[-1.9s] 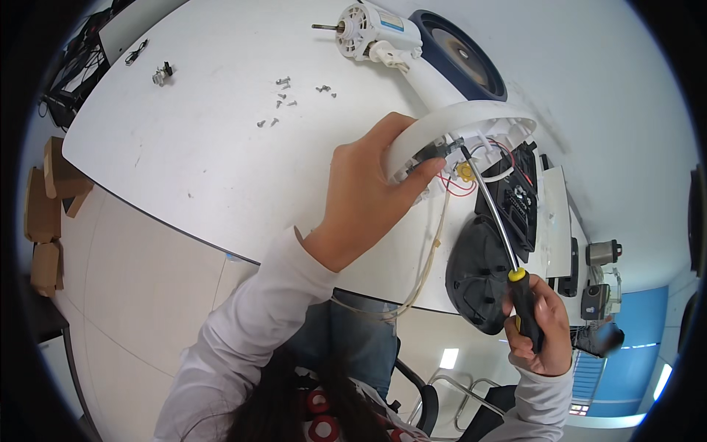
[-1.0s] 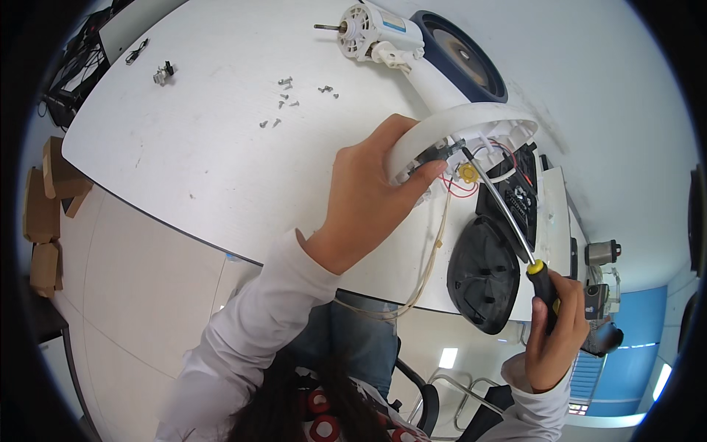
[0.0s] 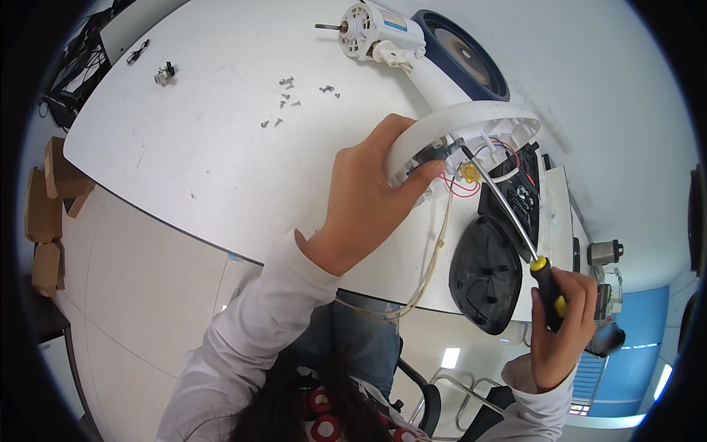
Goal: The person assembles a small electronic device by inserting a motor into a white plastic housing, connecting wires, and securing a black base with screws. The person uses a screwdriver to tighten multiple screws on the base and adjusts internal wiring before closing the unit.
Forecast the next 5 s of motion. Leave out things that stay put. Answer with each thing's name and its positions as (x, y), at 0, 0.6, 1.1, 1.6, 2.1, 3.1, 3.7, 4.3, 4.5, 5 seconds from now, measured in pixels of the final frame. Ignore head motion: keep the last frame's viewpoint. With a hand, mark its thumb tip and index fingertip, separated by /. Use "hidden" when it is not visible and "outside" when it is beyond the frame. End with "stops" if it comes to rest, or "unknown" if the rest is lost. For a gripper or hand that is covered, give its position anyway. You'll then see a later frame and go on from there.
black and yellow screwdriver: (527, 243) (508, 249) (512, 249) (500, 251) (507, 250) (463, 270) (463, 271) (466, 275) (472, 274) (480, 279)
left hand: (440, 165)/(425, 143) (442, 167)/(424, 140) (442, 168)/(425, 141) (438, 167)/(421, 138) (441, 169)/(425, 139) (402, 181)/(422, 128) (404, 179)/(418, 134) (411, 182)/(427, 137) stops
right hand: (532, 300)/(558, 267) (509, 328)/(514, 292) (534, 296)/(520, 291) (511, 316)/(507, 285) (523, 299)/(517, 286) (475, 328)/(482, 294) (473, 330)/(495, 297) (505, 311)/(477, 315) (484, 338)/(483, 315) (521, 317)/(479, 317)

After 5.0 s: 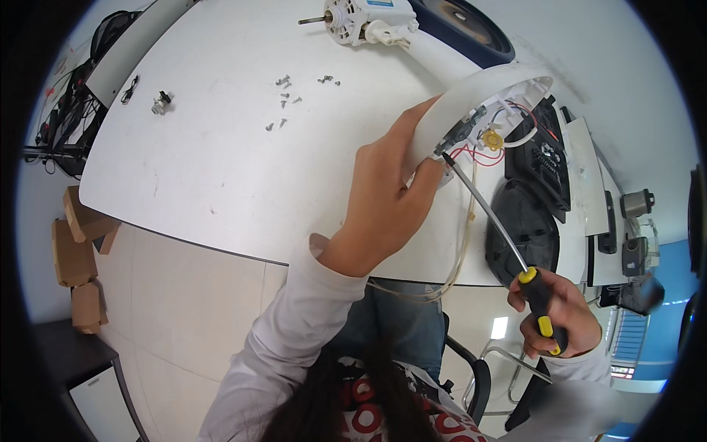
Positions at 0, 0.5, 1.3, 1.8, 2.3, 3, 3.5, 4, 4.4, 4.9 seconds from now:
black and yellow screwdriver: (514, 250) (510, 254) (501, 256) (506, 262) (498, 265) (499, 277) (497, 259) stops
right hand: (558, 287)/(517, 290) (547, 284)/(516, 301) (535, 296)/(511, 296) (539, 284)/(507, 310) (523, 303)/(495, 307) (514, 322)/(501, 301) (512, 317)/(500, 290) (514, 314)/(501, 288) (516, 309)/(504, 287) (513, 308)/(507, 288)

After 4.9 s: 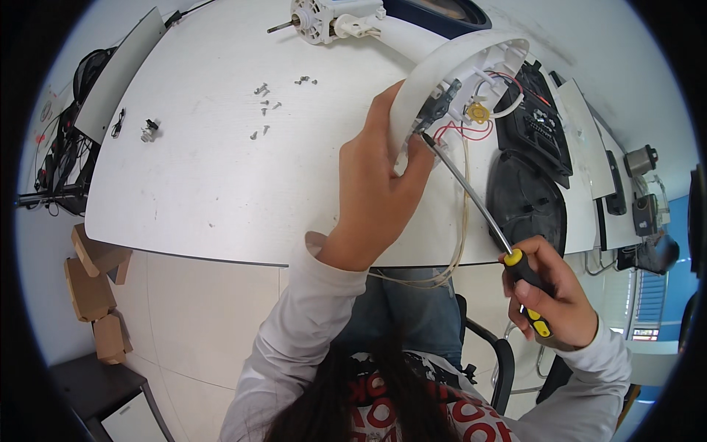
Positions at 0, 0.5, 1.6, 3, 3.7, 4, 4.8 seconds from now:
black and yellow screwdriver: (497, 232) (495, 250) (455, 260) (533, 241) (536, 210) (532, 208) (526, 206)
left hand: (418, 141)/(410, 98) (409, 140)/(405, 91) (390, 136)/(395, 92) (414, 119)/(384, 86) (413, 117)/(387, 84) (416, 115)/(385, 82) (357, 99)/(375, 76)
right hand: (519, 283)/(512, 262) (528, 276)/(484, 296) (467, 275)/(465, 299) (536, 276)/(522, 254) (549, 238)/(554, 217) (547, 232)/(551, 212) (544, 230)/(545, 211)

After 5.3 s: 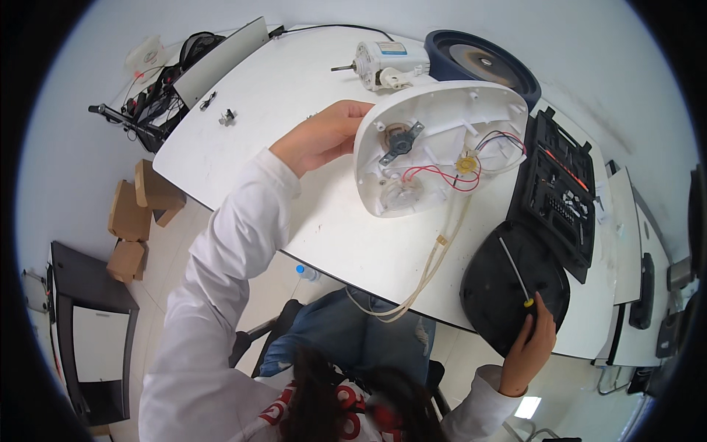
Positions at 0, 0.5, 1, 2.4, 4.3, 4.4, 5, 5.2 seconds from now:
white fan body with wired base housing: (436, 145) (438, 146) (437, 145) (438, 146) (424, 142) (423, 142) (411, 143) (412, 145)
left hand: (388, 123)/(396, 122) (400, 106)/(406, 114) (378, 111)/(400, 115) (386, 163)/(394, 155) (363, 154)/(373, 148) (362, 154)/(372, 148) (351, 153)/(357, 139) (352, 148)/(359, 133)

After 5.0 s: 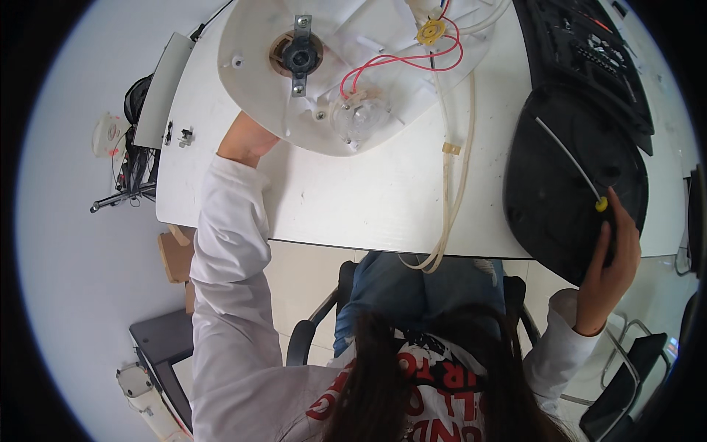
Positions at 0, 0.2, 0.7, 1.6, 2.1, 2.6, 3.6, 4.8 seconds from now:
black and yellow screwdriver: (589, 183) (588, 184) (549, 177) (642, 171) (632, 183) (504, 234) stops
white fan body with wired base housing: (365, 49) (363, 50) (361, 41) (355, 32) (355, 40) (330, 18) (293, 28) (305, 68)
left hand: (301, 99)/(303, 79) (291, 95)/(296, 74) (167, 94)/(231, 37) (225, 60)/(241, 44) (221, 70)/(238, 53) (185, 54)/(202, 41) (185, 79)/(206, 62) (226, 112)/(214, 89)
right hand: (615, 222)/(612, 191) (614, 222)/(613, 191) (604, 226)/(611, 197) (661, 240)/(671, 219) (648, 239)/(657, 223) (568, 233)/(582, 196) (446, 366)/(448, 362) (530, 330)/(542, 325)

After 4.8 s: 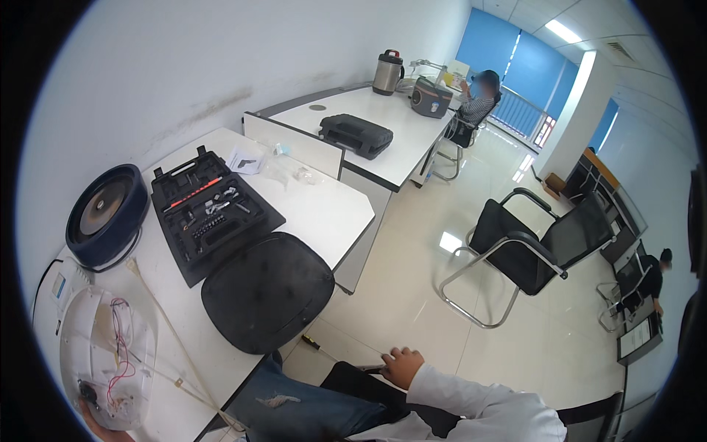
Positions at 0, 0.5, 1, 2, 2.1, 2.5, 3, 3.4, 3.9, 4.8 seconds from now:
black and yellow screwdriver: (320, 349) (320, 349) (320, 349) hidden hidden hidden hidden hidden (392, 312) (313, 214)
left hand: (93, 403)/(77, 389) (299, 362)/(284, 328) (316, 298)/(330, 259) (334, 313)/(326, 298) (329, 314)/(327, 297) (330, 312)/(330, 300) (332, 311)/(330, 298) (334, 300)/(328, 286) (329, 289)/(323, 268) (209, 428)/(189, 411)
right hand: (383, 369)/(386, 358) (384, 378)/(386, 367) (377, 386)/(374, 383) (303, 343)/(299, 342) (303, 342)/(299, 341) (303, 345)/(297, 344) (304, 346)/(298, 345) (315, 347)/(308, 345) (407, 327)/(396, 323) (336, 224)/(324, 209)

